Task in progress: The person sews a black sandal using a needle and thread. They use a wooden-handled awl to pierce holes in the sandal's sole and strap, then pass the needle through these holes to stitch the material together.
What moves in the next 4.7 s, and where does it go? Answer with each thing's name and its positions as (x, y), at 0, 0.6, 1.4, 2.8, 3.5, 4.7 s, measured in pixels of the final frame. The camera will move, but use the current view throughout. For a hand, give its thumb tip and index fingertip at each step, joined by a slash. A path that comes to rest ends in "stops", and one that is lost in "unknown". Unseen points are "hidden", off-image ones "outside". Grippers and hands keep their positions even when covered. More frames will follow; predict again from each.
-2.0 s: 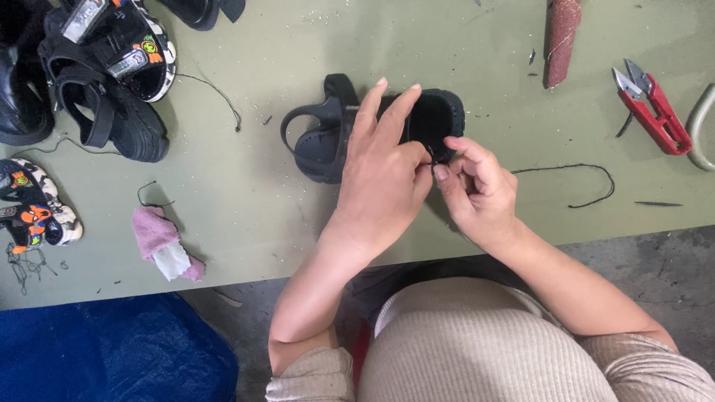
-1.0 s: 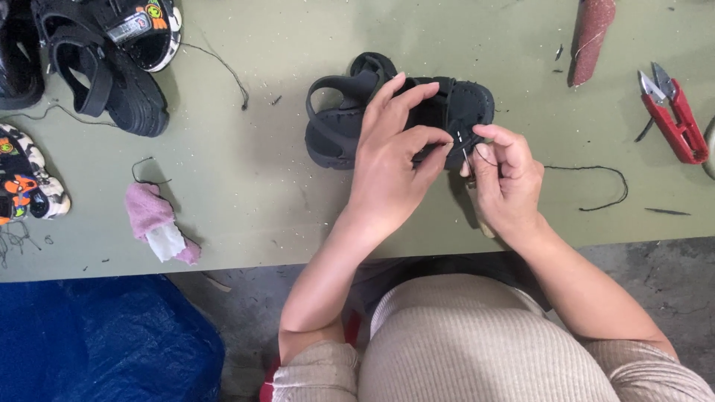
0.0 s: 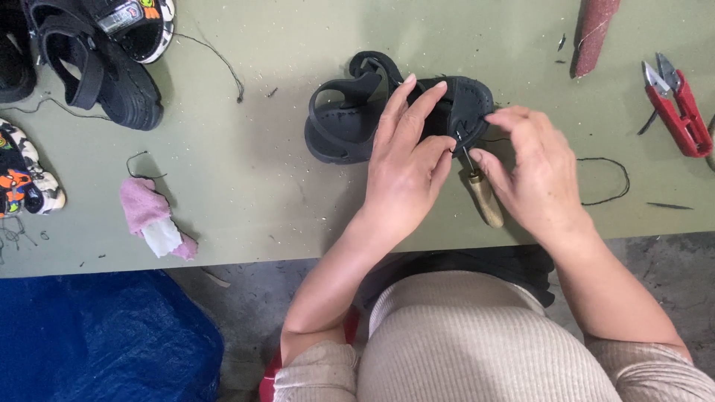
wooden-handled awl: (480, 190) (480, 190) (480, 190) (482, 197) (477, 175) (485, 185)
left hand: (446, 142)/(449, 151) (445, 141)/(448, 154) (442, 143)/(436, 162) (478, 128)/(464, 148) (438, 98)/(450, 113) (448, 139)/(460, 148)
right hand: (477, 151)/(492, 118) (489, 138)/(488, 136) (460, 111)/(460, 106) (480, 164)/(486, 157) (469, 160)/(474, 170) (473, 155)/(476, 169)

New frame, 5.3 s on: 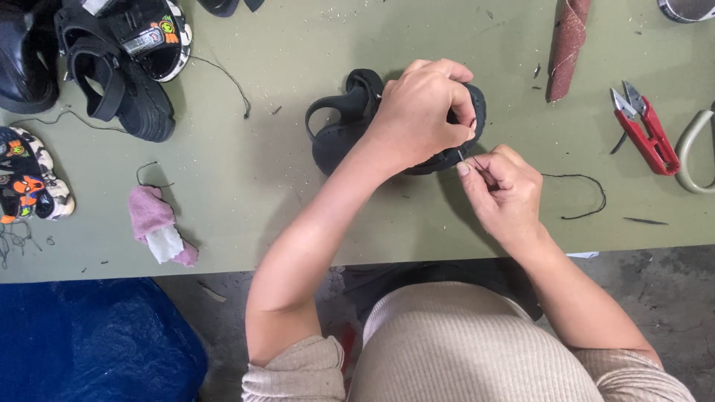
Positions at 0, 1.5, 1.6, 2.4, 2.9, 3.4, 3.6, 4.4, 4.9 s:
black strapped sandal: (385, 125) (391, 120) (394, 118) (396, 114) (357, 109) (354, 106) (352, 104) (352, 101) (353, 98)
wooden-handled awl: (471, 188) (473, 190) (475, 189) (470, 185) (440, 176) (436, 163) (432, 163) (436, 174) (435, 174)
black sewing thread: (561, 175) (562, 175) (563, 175) (561, 177) (564, 173) (509, 164) stops
left hand: (459, 129)/(464, 136) (432, 132)/(436, 143) (438, 134)/(441, 144) (458, 137)/(456, 139) (417, 131)/(418, 132) (412, 133)/(415, 133) (411, 131)/(413, 130) (413, 136)/(413, 128) (403, 134)/(411, 124)
right hand: (464, 163)/(469, 175) (467, 159)/(471, 179) (468, 158)/(474, 178) (462, 151)/(464, 159) (459, 140)/(456, 139) (431, 174)/(442, 150) (427, 168)/(433, 139) (434, 170)/(422, 137) (439, 169)/(421, 136)

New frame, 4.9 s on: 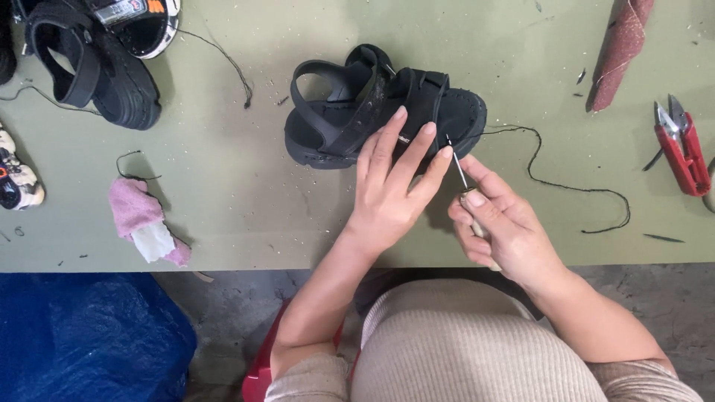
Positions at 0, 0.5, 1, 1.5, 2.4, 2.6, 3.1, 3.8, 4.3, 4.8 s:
wooden-handled awl: (470, 203) (483, 206) (482, 203) (475, 173) (482, 189) (479, 188) (486, 207) (480, 199) (480, 201) (480, 205)
left hand: (440, 159)/(451, 149) (445, 155)/(460, 144) (451, 153)/(462, 141) (450, 156)/(464, 145) (456, 152)/(465, 142) (455, 154)/(464, 145) (449, 160)/(458, 151) (454, 162)/(467, 156) (446, 152)/(459, 120) (451, 170)/(479, 152)
right hand: (474, 198)/(454, 156) (492, 195)/(464, 152) (492, 192)/(459, 150) (476, 189)/(479, 159) (478, 202)/(470, 159) (477, 199)/(477, 153) (496, 201)/(482, 149) (475, 204)/(465, 176) (475, 207)/(465, 179) (471, 210)/(464, 180)

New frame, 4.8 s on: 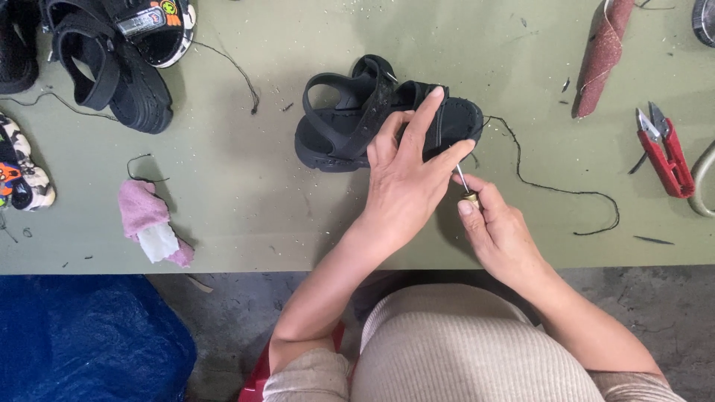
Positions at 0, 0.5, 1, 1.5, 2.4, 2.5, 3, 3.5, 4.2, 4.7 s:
wooden-handled awl: (471, 201) (471, 199) (473, 199) (474, 193) (476, 191) (473, 191) (483, 198) (482, 195) (475, 183) (469, 174)
left hand: (444, 168)/(469, 150) (442, 167)/(460, 156) (430, 167)/(453, 152) (438, 165)/(453, 154) (438, 160)/(455, 151) (438, 161)/(456, 150) (436, 164)/(455, 153) (441, 163)/(458, 148) (437, 163)/(454, 150) (437, 166)/(453, 154)
right hand: (463, 206)/(457, 180) (463, 205)/(455, 178) (462, 208)/(462, 175) (474, 199)/(464, 165) (475, 204)/(471, 159) (468, 202)/(473, 159) (489, 197)/(471, 156) (482, 191)/(467, 153) (465, 189)/(467, 148) (473, 197)/(467, 144)

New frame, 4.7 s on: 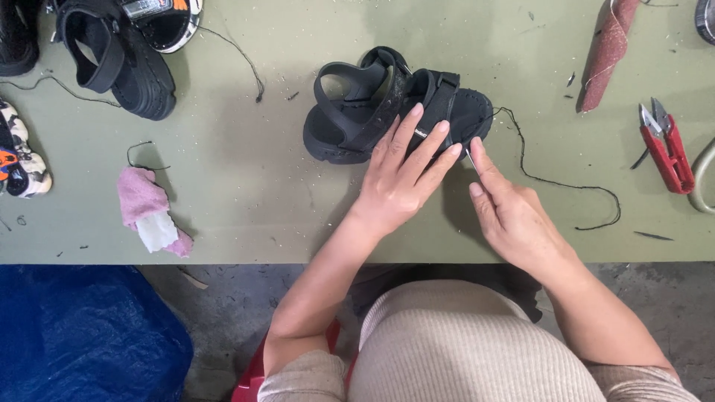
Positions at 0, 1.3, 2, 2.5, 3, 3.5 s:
wooden-handled awl: (475, 168) (488, 187) (496, 193) (491, 199) (499, 198) (522, 197)
right hand: (479, 190)/(474, 138) (492, 194)/(478, 145) (498, 201)/(481, 150) (483, 211)/(483, 169) (493, 208)/(486, 172) (512, 206)/(513, 176)

